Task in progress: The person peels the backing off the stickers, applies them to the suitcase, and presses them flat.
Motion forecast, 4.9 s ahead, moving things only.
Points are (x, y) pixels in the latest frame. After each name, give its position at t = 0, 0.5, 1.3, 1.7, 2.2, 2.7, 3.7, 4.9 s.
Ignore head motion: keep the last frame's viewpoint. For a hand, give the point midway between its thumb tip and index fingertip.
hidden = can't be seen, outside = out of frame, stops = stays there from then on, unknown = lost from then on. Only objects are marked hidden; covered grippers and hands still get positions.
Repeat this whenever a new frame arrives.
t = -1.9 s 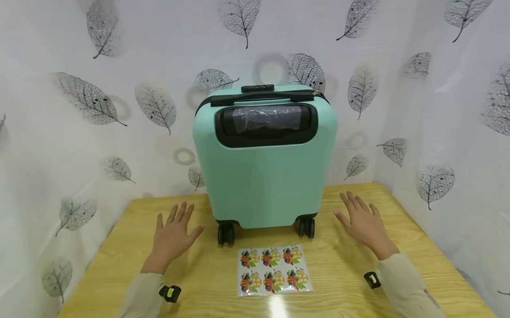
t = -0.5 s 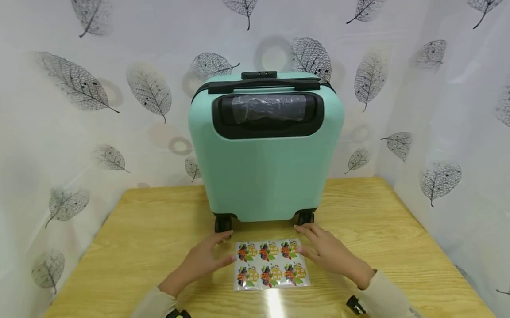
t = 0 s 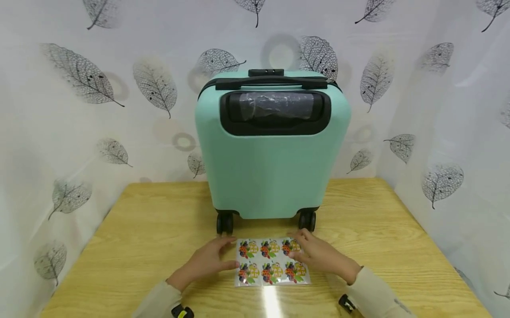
colorful floral sticker: (248, 249) (248, 249) (248, 249) (251, 250) (253, 247) (258, 242) (267, 237) (267, 243)
left hand: (238, 252) (241, 251) (242, 251) (244, 248) (245, 244) (251, 239) (264, 236) (266, 241)
right hand: (287, 245) (286, 246) (286, 247) (289, 246) (286, 244) (278, 243) (268, 249) (266, 254)

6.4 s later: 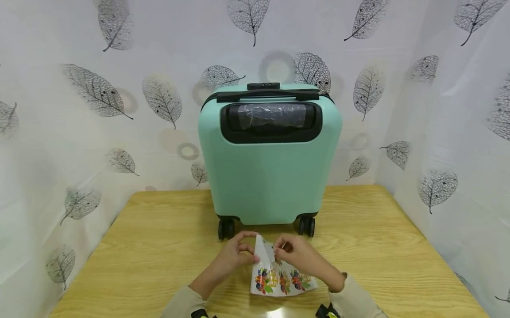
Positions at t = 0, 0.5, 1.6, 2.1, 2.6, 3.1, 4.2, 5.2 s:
white sheet of floral stickers: (280, 268) (278, 267) (270, 270) stops
colorful floral sticker: (270, 252) (271, 248) (279, 247) (279, 248) (280, 244) (276, 236) (271, 240) (266, 238)
colorful floral sticker: hidden (279, 256) (268, 258) stops
left hand: (259, 247) (254, 245) (239, 250) (238, 254) (243, 245) (253, 237) (267, 243) (264, 240)
right hand: (273, 252) (277, 249) (289, 247) (289, 247) (291, 243) (286, 238) (274, 242) (269, 245)

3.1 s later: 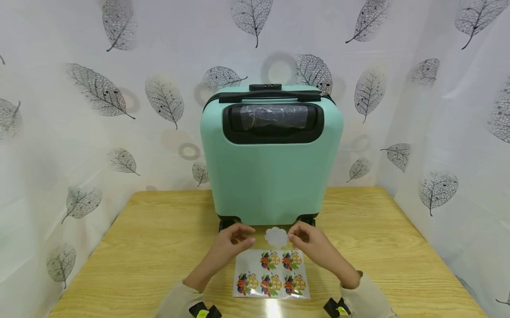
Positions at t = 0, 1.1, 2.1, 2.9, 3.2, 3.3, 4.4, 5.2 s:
left hand: (254, 237) (268, 243) (265, 241) (262, 240) stops
right hand: (287, 239) (275, 242) (270, 246) (275, 241) (277, 239) (278, 240) (282, 243) (280, 247)

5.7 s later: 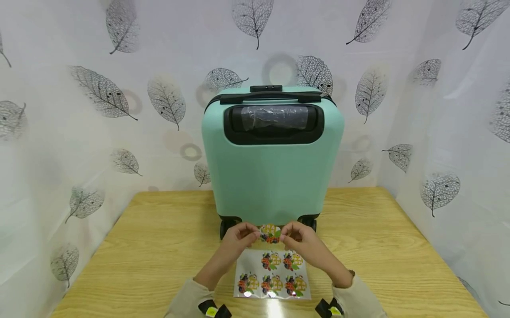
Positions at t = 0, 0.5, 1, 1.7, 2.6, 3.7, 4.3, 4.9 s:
colorful floral sticker: (270, 234) (265, 216) (259, 194) (253, 175) (251, 165) stops
left hand: (260, 235) (254, 218) (247, 198) (243, 179) (240, 169) (239, 167) (238, 167) (243, 170)
right hand: (280, 238) (274, 220) (269, 198) (262, 177) (260, 167) (260, 165) (261, 165) (253, 170)

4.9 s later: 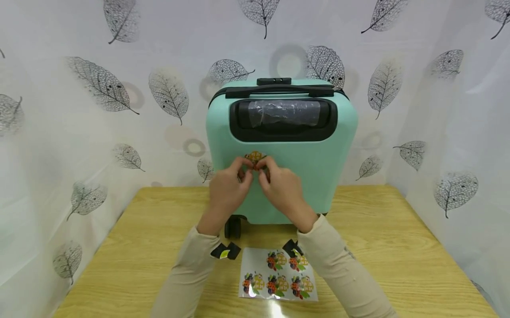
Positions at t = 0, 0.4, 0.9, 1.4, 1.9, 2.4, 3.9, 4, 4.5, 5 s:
left hand: (249, 169) (243, 171) (250, 164) (248, 161) (247, 166) (254, 177) (261, 237) (262, 241) (265, 257) (263, 260)
right hand: (260, 169) (266, 171) (258, 165) (259, 160) (263, 166) (260, 176) (283, 237) (283, 240) (282, 252) (281, 257)

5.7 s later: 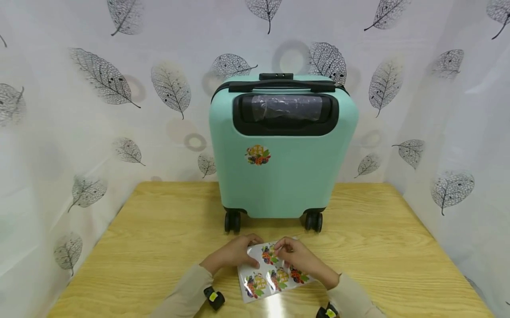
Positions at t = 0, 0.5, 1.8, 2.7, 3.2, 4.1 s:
colorful floral sticker: (272, 254) (275, 254) (278, 255) (279, 256) (280, 255) (290, 254)
left hand: (262, 256) (267, 253) (273, 252) (272, 252) (268, 251) (264, 252)
right hand: (274, 252) (273, 254) (273, 256) (277, 256) (282, 254) (298, 255)

